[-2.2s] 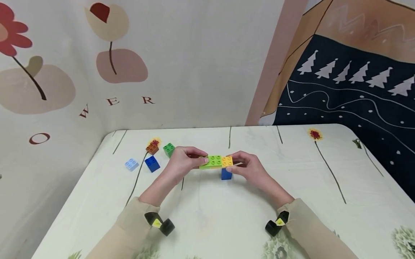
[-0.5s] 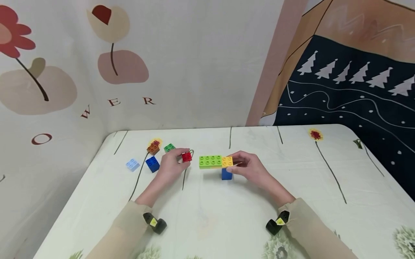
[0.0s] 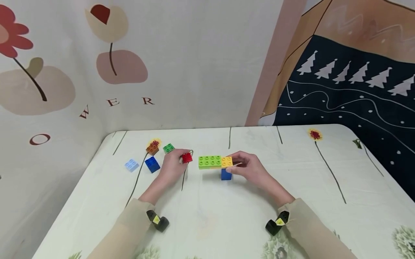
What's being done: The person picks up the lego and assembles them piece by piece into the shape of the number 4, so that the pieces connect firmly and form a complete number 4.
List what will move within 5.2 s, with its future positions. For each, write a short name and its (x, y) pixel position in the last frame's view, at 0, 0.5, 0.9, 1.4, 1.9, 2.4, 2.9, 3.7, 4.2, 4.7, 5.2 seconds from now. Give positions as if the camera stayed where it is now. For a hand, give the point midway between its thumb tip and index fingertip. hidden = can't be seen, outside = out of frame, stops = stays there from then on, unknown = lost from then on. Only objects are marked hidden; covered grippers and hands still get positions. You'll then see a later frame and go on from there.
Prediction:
red square lego plate: (187, 158) (187, 158) (183, 154) (187, 151) (200, 150) (216, 154) (223, 157) (226, 160) stops
left hand: (182, 158) (183, 158) (178, 155) (182, 152) (195, 151) (212, 155) (220, 159) (222, 161) stops

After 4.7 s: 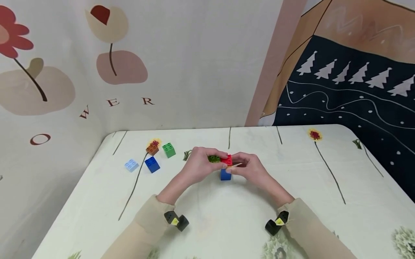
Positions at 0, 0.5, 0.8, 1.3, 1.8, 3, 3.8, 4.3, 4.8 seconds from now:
left hand: (222, 163) (222, 164) (222, 164) (222, 164) (220, 163) (150, 154) (150, 159) (148, 164) (152, 162)

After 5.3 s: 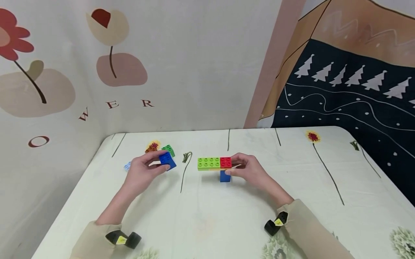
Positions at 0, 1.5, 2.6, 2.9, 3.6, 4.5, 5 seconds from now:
dark blue lego brick: (167, 160) (214, 152) (224, 156) stops
left hand: (161, 160) (210, 151) (219, 155) (219, 155) (221, 155) (222, 156) (212, 152)

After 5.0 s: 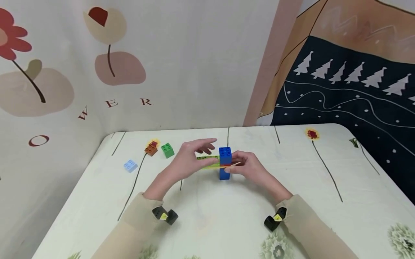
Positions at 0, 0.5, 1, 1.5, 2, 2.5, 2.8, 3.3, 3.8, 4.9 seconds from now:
green square lego brick: (167, 150) (167, 150) (167, 150) (168, 150) (168, 150) (168, 150) (170, 152) (181, 153) (191, 156) (200, 156)
left hand: (211, 150) (162, 137) (159, 143) (159, 145) (161, 148) (162, 149) (165, 151) (177, 153) (187, 157) (197, 156)

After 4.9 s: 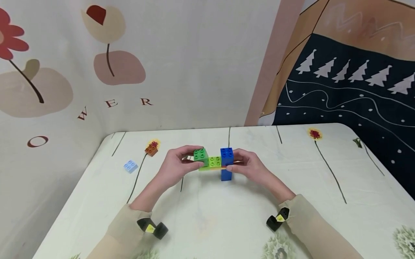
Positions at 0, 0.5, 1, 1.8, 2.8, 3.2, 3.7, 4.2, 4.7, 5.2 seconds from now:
left hand: (197, 157) (198, 157) (199, 157) (200, 157) (201, 157) (201, 157) (196, 154) (152, 138) (144, 143) (144, 145)

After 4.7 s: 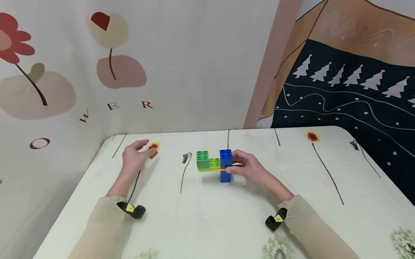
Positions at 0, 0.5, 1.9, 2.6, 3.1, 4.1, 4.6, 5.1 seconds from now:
orange-brown lego brick: (153, 153) (150, 150) (171, 148) (190, 144) (205, 147) (221, 150) (224, 149) (225, 150)
left hand: (145, 145) (144, 147) (166, 147) (185, 145) (201, 147) (219, 150) (222, 151) (223, 151)

